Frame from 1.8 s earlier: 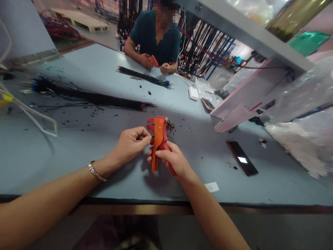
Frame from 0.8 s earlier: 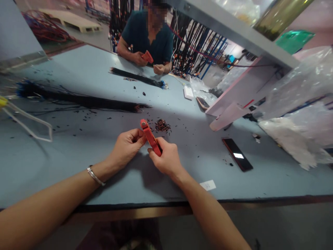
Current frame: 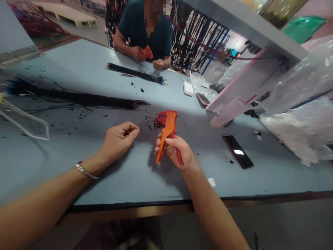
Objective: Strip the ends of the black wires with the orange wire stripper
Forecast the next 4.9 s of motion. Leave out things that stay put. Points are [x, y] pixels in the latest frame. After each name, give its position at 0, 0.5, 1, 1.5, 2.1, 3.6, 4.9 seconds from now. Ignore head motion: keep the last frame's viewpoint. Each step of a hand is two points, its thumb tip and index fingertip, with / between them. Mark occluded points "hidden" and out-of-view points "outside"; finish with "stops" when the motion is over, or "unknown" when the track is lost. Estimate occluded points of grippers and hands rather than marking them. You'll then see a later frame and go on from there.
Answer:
orange and red wire stripper: [168, 132] [163, 142] [160, 143] stops
right hand: [166, 140]/[161, 137] [165, 149]/[156, 147] [162, 153]/[153, 151] [161, 154]/[152, 152] [158, 156]/[151, 153] [157, 154]/[153, 155] [156, 157]/[155, 157]

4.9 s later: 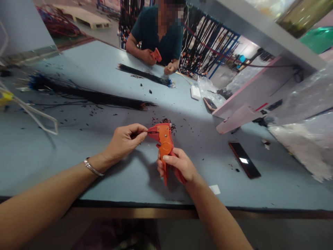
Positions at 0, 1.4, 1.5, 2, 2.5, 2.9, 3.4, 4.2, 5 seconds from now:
orange and red wire stripper: [166, 146] [162, 147] [161, 146] [161, 146] [160, 147] [158, 148] [160, 145] stops
right hand: [162, 157]/[160, 158] [154, 159]/[157, 165] [153, 159]/[156, 166] [155, 160]/[152, 158] [152, 161]/[155, 168] [149, 159]/[154, 167] [153, 161]/[151, 157] [156, 162]/[151, 156] [157, 160]/[153, 157]

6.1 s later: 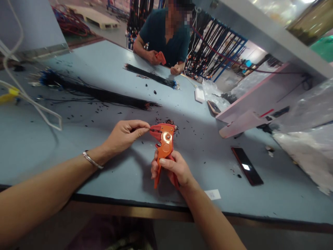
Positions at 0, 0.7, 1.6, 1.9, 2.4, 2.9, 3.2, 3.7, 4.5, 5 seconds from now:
orange and red wire stripper: [166, 147] [167, 147] [167, 148] [168, 148] [167, 149] [167, 149] [168, 148] [169, 148] [169, 148] [181, 142]
right hand: [159, 161]/[155, 158] [161, 163]/[154, 157] [161, 165]/[155, 159] [161, 165]/[155, 160] [162, 165]/[156, 159] [163, 165]/[155, 158] [164, 165]/[156, 159] [168, 162]/[157, 158] [172, 160]/[158, 158] [169, 156]/[168, 146]

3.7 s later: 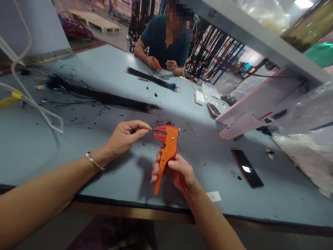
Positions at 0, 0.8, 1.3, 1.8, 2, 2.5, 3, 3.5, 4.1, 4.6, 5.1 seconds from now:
orange and red wire stripper: [170, 149] [170, 150] [181, 144] [171, 140] [172, 140] [177, 140] [175, 139] [181, 141] [166, 147] stops
short black wire: [152, 129] [152, 130] [153, 136] [161, 149] [160, 149] [160, 150] [159, 149] [150, 129] [150, 128] [150, 131] [151, 132]
left hand: [150, 130]/[150, 131] [148, 131]/[150, 131] [153, 135]/[150, 138] [162, 149]/[159, 153] [159, 148]/[159, 152] [158, 150]/[157, 154] [158, 148]/[157, 151] [150, 129]/[149, 130] [149, 129]/[148, 131] [149, 131]/[150, 132] [150, 132]/[150, 135]
right hand: [169, 164]/[158, 160] [173, 161]/[159, 160] [170, 158]/[169, 148] [162, 152]/[164, 144] [162, 153]/[165, 144] [164, 152]/[167, 143] [164, 153]/[166, 144] [175, 157]/[167, 139] [163, 158]/[155, 156] [157, 162]/[154, 157] [157, 156]/[156, 159]

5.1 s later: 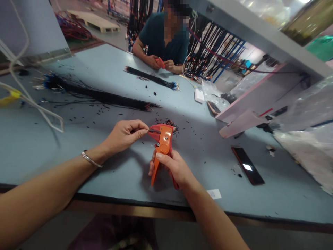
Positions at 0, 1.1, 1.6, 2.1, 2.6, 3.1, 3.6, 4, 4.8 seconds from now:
orange and red wire stripper: [164, 147] [164, 149] [164, 148] [163, 149] [164, 147] [168, 144] [165, 145] [164, 146] [155, 145]
right hand: [155, 154]/[155, 158] [151, 156]/[155, 163] [151, 154]/[156, 167] [150, 152]/[155, 167] [152, 152]/[156, 163] [157, 152]/[157, 151] [153, 157]/[154, 155] [153, 158]/[153, 156] [161, 152]/[162, 142]

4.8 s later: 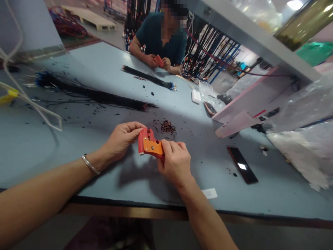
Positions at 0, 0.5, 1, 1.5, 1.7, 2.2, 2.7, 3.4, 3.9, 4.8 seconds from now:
orange and red wire stripper: [152, 146] [155, 144] [154, 143] [149, 149] [150, 148] [160, 140] [158, 142] [156, 136] [155, 136] [153, 135]
left hand: [148, 129]/[146, 132] [150, 130]/[148, 133] [150, 131]/[148, 134] [150, 136]/[148, 136] [153, 140]/[152, 140] [152, 134]/[148, 139] [149, 138]/[147, 142] [149, 138]/[146, 143] [148, 138]/[144, 143] [149, 137]/[148, 140]
right hand: [158, 153]/[159, 143] [161, 153]/[160, 143] [162, 150]/[162, 140] [159, 152]/[159, 142] [160, 151]/[159, 142] [151, 153]/[152, 149] [148, 153]/[149, 148] [151, 150]/[154, 151] [152, 149]/[154, 151] [151, 146]/[153, 147]

